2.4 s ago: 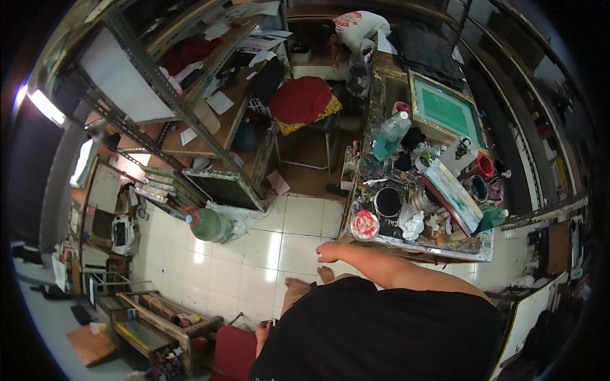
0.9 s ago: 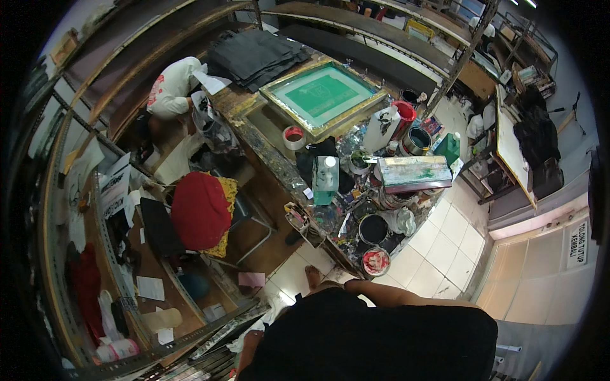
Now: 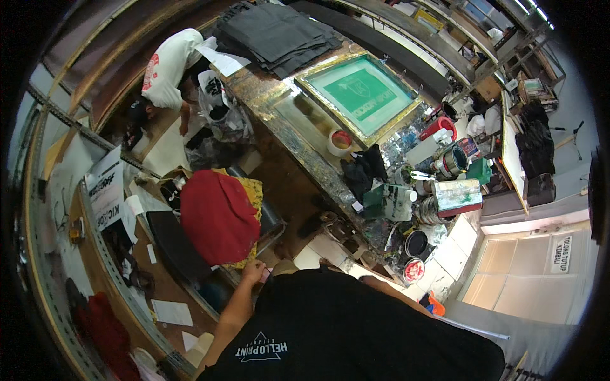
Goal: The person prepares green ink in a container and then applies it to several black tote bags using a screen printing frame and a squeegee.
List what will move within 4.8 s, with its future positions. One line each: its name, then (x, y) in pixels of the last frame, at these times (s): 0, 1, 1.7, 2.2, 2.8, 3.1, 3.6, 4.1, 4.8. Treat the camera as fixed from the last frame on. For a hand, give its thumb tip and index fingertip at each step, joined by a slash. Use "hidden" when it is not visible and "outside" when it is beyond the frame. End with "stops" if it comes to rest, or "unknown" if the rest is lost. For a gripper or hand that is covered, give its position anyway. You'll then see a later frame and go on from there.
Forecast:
left hand: (265, 266)/(263, 266) (250, 242)/(244, 236) (260, 223)/(254, 218) (254, 205)/(249, 205) (246, 176)/(238, 181) (232, 167)/(227, 170) (284, 54)/(272, 63) (281, 134)/(273, 136) (287, 130)/(273, 135)
right hand: (355, 289)/(357, 287) (336, 276)/(338, 275) (340, 287)/(343, 290) (324, 278)/(324, 281) (300, 255)/(301, 260) (306, 220)/(309, 226) (389, 28)/(395, 24) outside (431, 6)/(451, 6)

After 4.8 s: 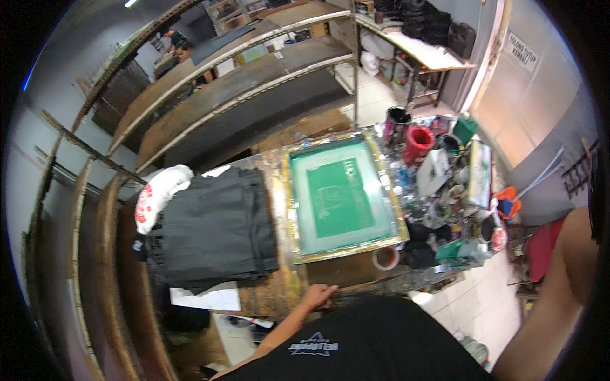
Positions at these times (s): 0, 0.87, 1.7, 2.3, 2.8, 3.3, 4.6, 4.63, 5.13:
cut-off plastic jug top with white cap: (474, 251) (474, 251) (474, 251) (474, 251) (474, 251) (474, 253) (475, 236) (473, 234) (467, 231)
left hand: (335, 287)/(329, 299) (330, 284)/(324, 297) (326, 282)/(323, 295) (326, 280)/(320, 295) (331, 279)/(322, 294) (328, 278)/(321, 295) (330, 278)/(322, 293) (330, 279)/(322, 294) (325, 279)/(319, 296)
right hand: (455, 161)/(470, 122) (460, 181)/(468, 142) unknown

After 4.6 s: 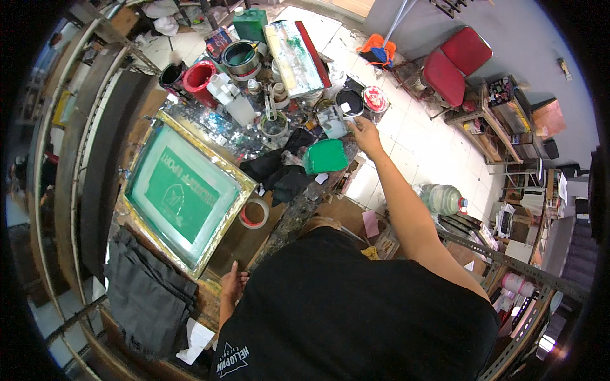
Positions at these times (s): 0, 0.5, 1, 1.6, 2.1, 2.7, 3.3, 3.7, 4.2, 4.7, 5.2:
green ink container: (325, 157) (325, 157) (326, 158) (326, 157) (326, 155) (326, 157) (325, 159) (325, 161) (326, 162) (330, 161) (305, 163)
left hand: (236, 261)/(244, 275) (236, 261)/(248, 275) (238, 261)/(251, 275) (238, 260)/(251, 273) (238, 262)/(249, 274) (244, 260)/(250, 271) (306, 199)/(291, 171) (314, 182)/(305, 146) (319, 183)/(307, 148) (323, 183)/(313, 150) (301, 186)/(287, 155)
right hand: (348, 123)/(351, 120) (352, 128)/(350, 118) (344, 178)/(343, 143) (334, 175)/(328, 152) (328, 176)/(326, 155) (325, 175)/(326, 156) (323, 179)/(322, 156) (325, 179)/(322, 154) (326, 178)/(322, 155) (330, 177)/(325, 154) (312, 180)/(300, 153)

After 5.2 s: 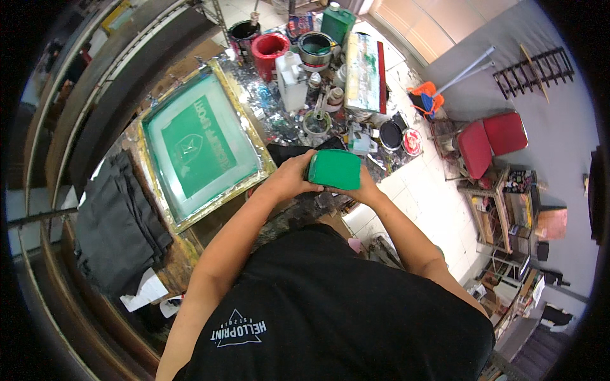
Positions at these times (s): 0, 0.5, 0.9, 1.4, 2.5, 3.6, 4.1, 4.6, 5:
green ink container: (335, 170) (278, 157) (268, 161) (269, 160) (272, 163) (270, 162) (275, 158) (273, 158) (238, 134)
left hand: (320, 190)/(318, 156) (274, 184)/(262, 147) (268, 187)/(256, 152) (268, 187)/(255, 152) (267, 188)/(253, 155) (266, 189)/(248, 153) (268, 182)/(253, 155) (266, 180)/(252, 152) (231, 168)/(219, 137)
right hand: (330, 189)/(330, 160) (282, 181)/(276, 151) (276, 178)/(269, 154) (278, 180)/(270, 154) (275, 183)/(264, 150) (276, 182)/(265, 156) (278, 180)/(269, 158) (274, 182)/(265, 154) (236, 167)/(236, 135)

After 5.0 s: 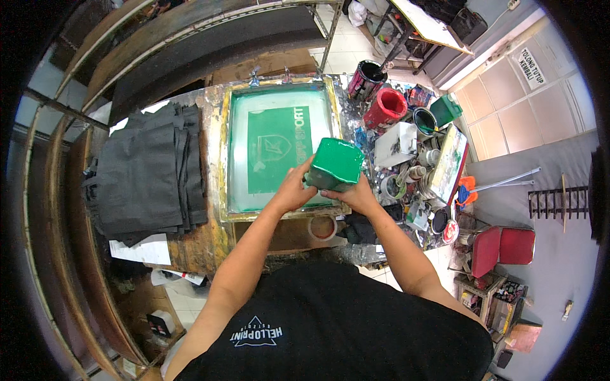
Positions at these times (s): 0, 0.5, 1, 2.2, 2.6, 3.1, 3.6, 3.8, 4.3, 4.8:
green ink container: (335, 165) (294, 131) (275, 119) (269, 112) (286, 111) (312, 108) (326, 107) (329, 106) (319, 105) (290, 102)
left hand: (311, 190)/(313, 156) (281, 152)/(278, 134) (264, 131)/(264, 123) (262, 123)/(270, 126) (275, 115)/(281, 121) (300, 110)/(304, 118) (315, 107)/(316, 117) (318, 103)/(320, 116) (308, 104)/(312, 116) (278, 104)/(288, 113)
right hand: (322, 195)/(333, 165) (284, 156)/(300, 128) (267, 143)/(284, 119) (271, 138)/(285, 115) (289, 134)/(301, 114) (311, 131)/(325, 118) (323, 126)/(334, 118) (324, 125)/(336, 120) (314, 123)/(327, 116) (286, 121)/(300, 110)

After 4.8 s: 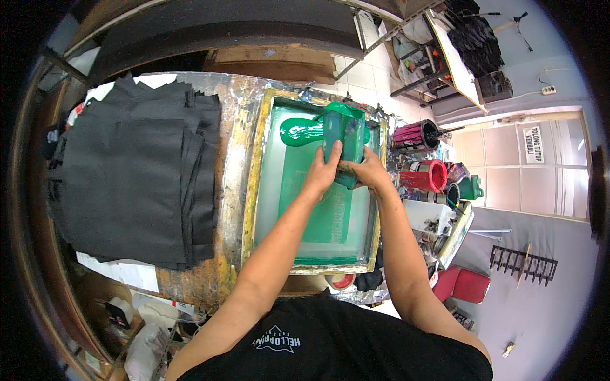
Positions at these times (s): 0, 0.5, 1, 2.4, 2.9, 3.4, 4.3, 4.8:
green ink container: (344, 139) (318, 132) (310, 127) (304, 139) (304, 147) (309, 157) (378, 218) (404, 263)
left hand: (336, 142)/(332, 147) (311, 138)/(305, 139) (302, 137)/(290, 136) (297, 151)/(285, 146) (297, 161)/(284, 152) (303, 179)/(283, 155) (367, 241)/(362, 205) (397, 266)/(399, 252)
right hand: (338, 164)/(349, 150) (315, 160)/(325, 142) (305, 159)/(316, 137) (298, 171)/(310, 147) (300, 177)/(311, 153) (301, 190)/(308, 161) (360, 245)/(385, 212) (388, 276)/(411, 265)

